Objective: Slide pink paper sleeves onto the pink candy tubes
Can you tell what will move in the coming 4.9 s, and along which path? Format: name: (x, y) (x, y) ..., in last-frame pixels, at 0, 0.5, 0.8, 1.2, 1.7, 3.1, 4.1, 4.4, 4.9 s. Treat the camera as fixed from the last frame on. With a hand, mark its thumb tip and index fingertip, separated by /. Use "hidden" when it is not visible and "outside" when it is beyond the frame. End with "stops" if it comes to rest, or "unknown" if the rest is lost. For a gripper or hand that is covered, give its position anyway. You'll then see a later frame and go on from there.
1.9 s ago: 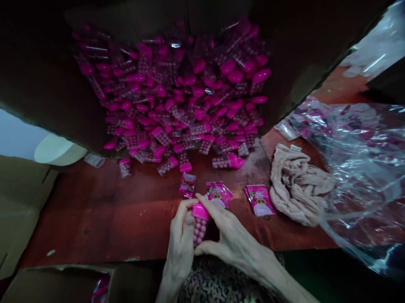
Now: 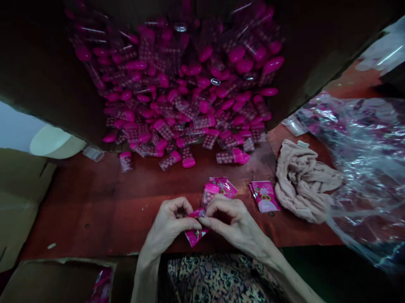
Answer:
clear candy tube with pink cap: (209, 195) (209, 195) (209, 195) (209, 195) (209, 195) (209, 195) (198, 197) stops
pink printed sleeve: (196, 228) (192, 218) (192, 217) (174, 215) (186, 218) (195, 220) (173, 206) (175, 206) (179, 204)
left hand: (201, 223)/(190, 220) (197, 213)/(194, 211) (194, 210)/(191, 218) (178, 210)/(177, 221) (185, 209)/(182, 222) (189, 212)/(188, 223) (170, 201)/(169, 209) (171, 200)/(170, 209) (177, 196)/(174, 205)
right hand: (201, 217)/(208, 225) (201, 206)/(199, 203) (197, 208)/(198, 215) (253, 186)/(252, 194) (194, 215)/(197, 222) (208, 204)/(206, 214) (197, 202)/(200, 181) (201, 199)/(198, 184) (207, 203)/(202, 180)

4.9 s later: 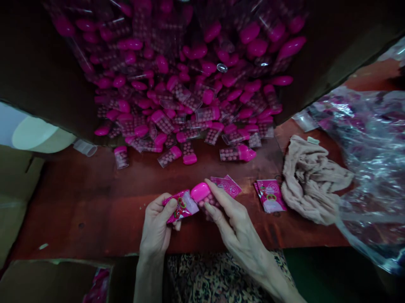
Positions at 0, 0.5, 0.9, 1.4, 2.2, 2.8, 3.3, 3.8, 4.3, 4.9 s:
clear candy tube with pink cap: (204, 199) (209, 203) (214, 207) (219, 201) (216, 203) (219, 206) (217, 209) (221, 214) (213, 222) (205, 225)
pink printed sleeve: (181, 206) (185, 204) (194, 202) (197, 189) (195, 186) (199, 187) (199, 188) (202, 193) (197, 203) (189, 205)
left hand: (178, 197)/(174, 206) (182, 196)/(179, 202) (191, 189)/(191, 191) (194, 191)/(193, 181) (204, 185)/(218, 184) (216, 195)/(227, 191) (202, 194)/(223, 183) (204, 194)/(229, 201) (207, 186)/(233, 201) (198, 190)/(224, 192)
right hand: (211, 205)/(206, 180) (213, 215)/(206, 190) (218, 213)/(209, 192) (220, 207)/(214, 190) (212, 209)/(206, 196) (220, 212)/(211, 195) (219, 211)/(207, 208) (222, 218)/(210, 208) (213, 228)/(204, 223) (204, 231)/(194, 225)

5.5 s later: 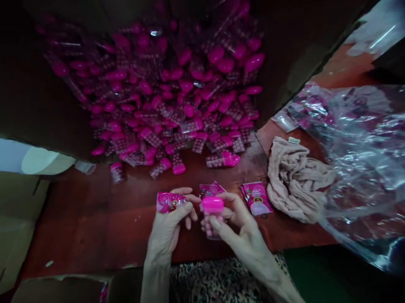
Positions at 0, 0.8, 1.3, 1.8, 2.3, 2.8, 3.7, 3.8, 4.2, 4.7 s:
clear candy tube with pink cap: (213, 216) (218, 225) (231, 202) (233, 197) (229, 198) (238, 194) (230, 184) (231, 184) (236, 183) (233, 187)
pink printed sleeve: (171, 202) (200, 230) (206, 206) (207, 203) (201, 200) (204, 201) (206, 198) (206, 198) (211, 200) (207, 196)
left hand: (190, 200)/(188, 192) (220, 262)/(221, 257) (198, 211)/(195, 211) (200, 206)/(192, 203) (191, 200)/(182, 187) (189, 196)/(181, 185) (191, 201)/(178, 191) (192, 201)/(179, 191) (196, 197)/(186, 186) (192, 196)/(183, 188)
right hand: (213, 215)/(213, 197) (218, 233)/(205, 222) (214, 207)/(220, 198) (215, 200)/(227, 192) (211, 199)/(225, 193) (225, 189)/(236, 187) (233, 174)/(240, 172) (233, 174)/(242, 171) (237, 175)/(249, 173) (234, 178)/(245, 174)

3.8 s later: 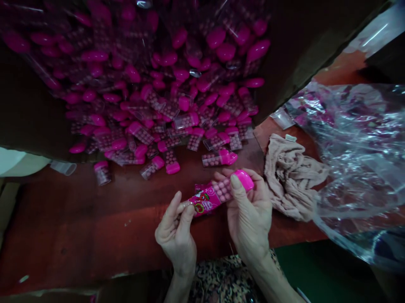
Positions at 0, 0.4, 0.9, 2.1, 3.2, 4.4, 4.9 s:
clear candy tube with pink cap: (232, 187) (237, 186) (234, 191) (231, 189) (214, 190) (209, 206) (205, 217)
pink printed sleeve: (204, 201) (209, 204) (204, 199) (202, 198) (191, 195) (204, 213) (204, 220)
left hand: (189, 206)/(175, 195) (193, 201)/(181, 189) (189, 200)/(178, 190) (188, 199)/(176, 190) (176, 198)/(166, 187) (216, 215)/(218, 204) (209, 214)/(214, 206)
right hand: (235, 176)/(243, 173) (239, 178)/(251, 175) (236, 181)/(247, 176) (229, 181)/(244, 177) (217, 185)/(218, 183) (216, 198)/(204, 184) (204, 237)/(198, 196)

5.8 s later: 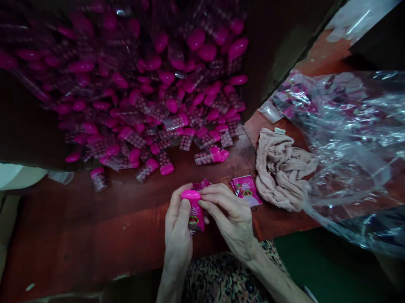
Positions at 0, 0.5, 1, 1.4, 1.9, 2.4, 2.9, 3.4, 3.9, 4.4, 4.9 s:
clear candy tube with pink cap: (193, 210) (192, 213) (192, 208) (200, 209) (206, 208) (205, 210) (208, 223) (209, 226) (203, 218) (201, 220) (203, 214)
pink printed sleeve: (195, 217) (193, 220) (194, 214) (199, 215) (202, 220) (205, 226) (208, 232) (210, 235) (202, 226) (203, 228) (209, 217)
left hand: (187, 197)/(191, 190) (185, 197)/(195, 197) (193, 200)/(191, 192) (208, 211)/(202, 199) (203, 214)/(209, 204) (202, 214)/(207, 202) (202, 212)/(206, 207) (200, 216)/(202, 222) (197, 208)/(196, 204) (196, 207)/(193, 199) (197, 213)/(188, 208)
right hand: (203, 201)/(196, 200) (206, 205)/(195, 207) (213, 196)/(208, 199) (209, 202)/(201, 194) (209, 206)/(200, 203) (208, 209)/(197, 206) (211, 203)/(200, 202) (207, 207)/(198, 207) (201, 206)/(197, 204) (211, 207)/(204, 211) (204, 222)/(202, 210)

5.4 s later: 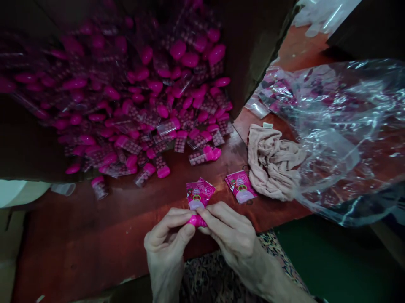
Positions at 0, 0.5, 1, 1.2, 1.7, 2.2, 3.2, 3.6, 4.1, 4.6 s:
clear candy tube with pink cap: (198, 222) (200, 220) (203, 218) (204, 217) (216, 221) (216, 228) (215, 213) (217, 215) (219, 216) (218, 230)
pink printed sleeve: (202, 223) (203, 220) (206, 216) (207, 216) (221, 217) (221, 225) (221, 210) (216, 222) (220, 216) (217, 235)
left hand: (194, 225)/(193, 219) (199, 225)/(197, 218) (206, 224)/(203, 215) (208, 223)/(206, 214) (223, 233)/(214, 214) (222, 237)/(215, 226) (213, 220)/(212, 211) (218, 219)/(209, 204) (218, 219)/(220, 212) (214, 222)/(222, 216)
right hand: (206, 222)/(192, 213) (211, 219)/(201, 215) (211, 213)/(205, 215) (216, 214)/(209, 218) (220, 215)/(217, 211) (222, 225)/(212, 224) (222, 211)/(212, 203) (224, 216)/(216, 201) (221, 218)/(215, 210) (222, 217)/(214, 214)

